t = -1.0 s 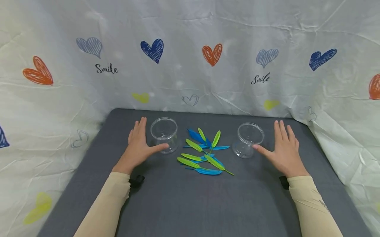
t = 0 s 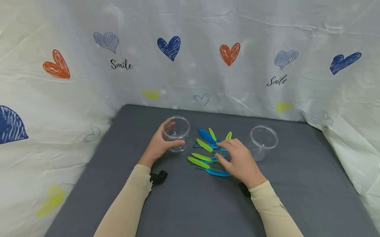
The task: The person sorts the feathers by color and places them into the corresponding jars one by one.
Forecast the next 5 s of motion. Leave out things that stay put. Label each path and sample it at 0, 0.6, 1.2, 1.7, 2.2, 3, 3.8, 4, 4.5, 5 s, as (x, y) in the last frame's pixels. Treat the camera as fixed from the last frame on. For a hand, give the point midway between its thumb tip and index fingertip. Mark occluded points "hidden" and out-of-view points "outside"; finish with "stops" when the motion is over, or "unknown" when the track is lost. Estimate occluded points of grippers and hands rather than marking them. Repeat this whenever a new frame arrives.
green feather: (202, 157) (202, 157) (203, 157) (205, 151) (205, 132) (182, 127) (176, 140) stops
right hand: (204, 149) (202, 160) (204, 161) (208, 156) (209, 137) (183, 126) (176, 127) (183, 131) (200, 155) (203, 169)

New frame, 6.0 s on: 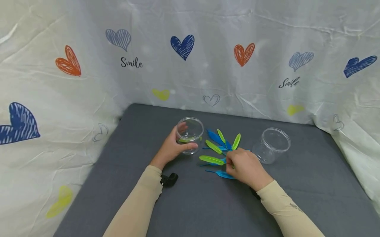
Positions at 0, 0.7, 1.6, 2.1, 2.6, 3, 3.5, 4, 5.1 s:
green feather: (212, 160) (217, 133) (196, 125) (190, 126) (190, 135) stops
right hand: (218, 164) (224, 138) (200, 124) (192, 123) (188, 125) (195, 122) (207, 132) (215, 142) (219, 146)

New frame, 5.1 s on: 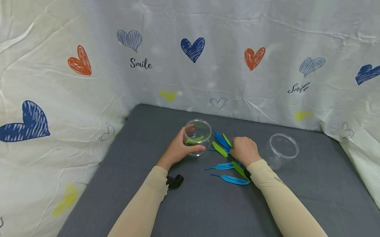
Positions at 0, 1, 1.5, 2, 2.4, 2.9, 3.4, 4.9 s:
green feather: (227, 140) (224, 137) (222, 130) (205, 128) (198, 132) (197, 139) (197, 139) hidden
right hand: (225, 149) (226, 145) (223, 136) (209, 127) (198, 128) (194, 131) (205, 132) (243, 181)

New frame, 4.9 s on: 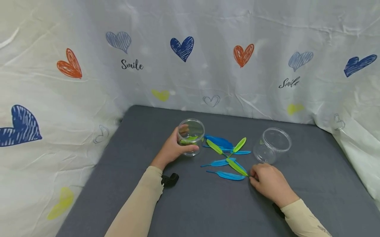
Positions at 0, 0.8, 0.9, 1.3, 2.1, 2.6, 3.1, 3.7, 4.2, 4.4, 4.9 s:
green feather: (237, 167) (238, 170) (239, 168) (230, 156) (203, 130) (194, 130) (193, 138) (191, 139) hidden hidden hidden
right hand: (238, 176) (240, 177) (241, 175) (234, 162) (210, 133) (200, 129) (193, 130) (202, 132) (214, 143) (216, 147) (219, 152)

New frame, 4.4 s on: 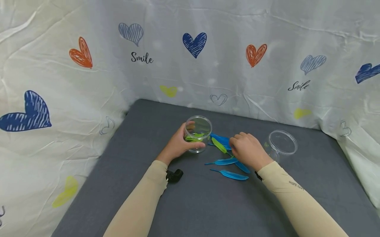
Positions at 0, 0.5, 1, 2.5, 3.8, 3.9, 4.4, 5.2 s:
green feather: (246, 146) (246, 146) (249, 142) hidden (197, 135) (197, 135) (197, 136) hidden
right hand: (221, 146) (223, 151) (222, 153) (200, 122) (182, 127) (184, 127) (199, 130) (220, 152)

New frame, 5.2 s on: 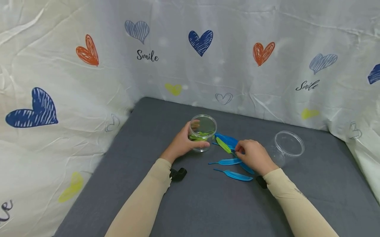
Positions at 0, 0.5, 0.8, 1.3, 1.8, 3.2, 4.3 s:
green feather: (223, 145) (223, 145) (223, 146) (222, 147) (225, 144) (214, 126) (203, 133)
right hand: (224, 151) (223, 154) (225, 155) (225, 155) (227, 153) (222, 129) (203, 126)

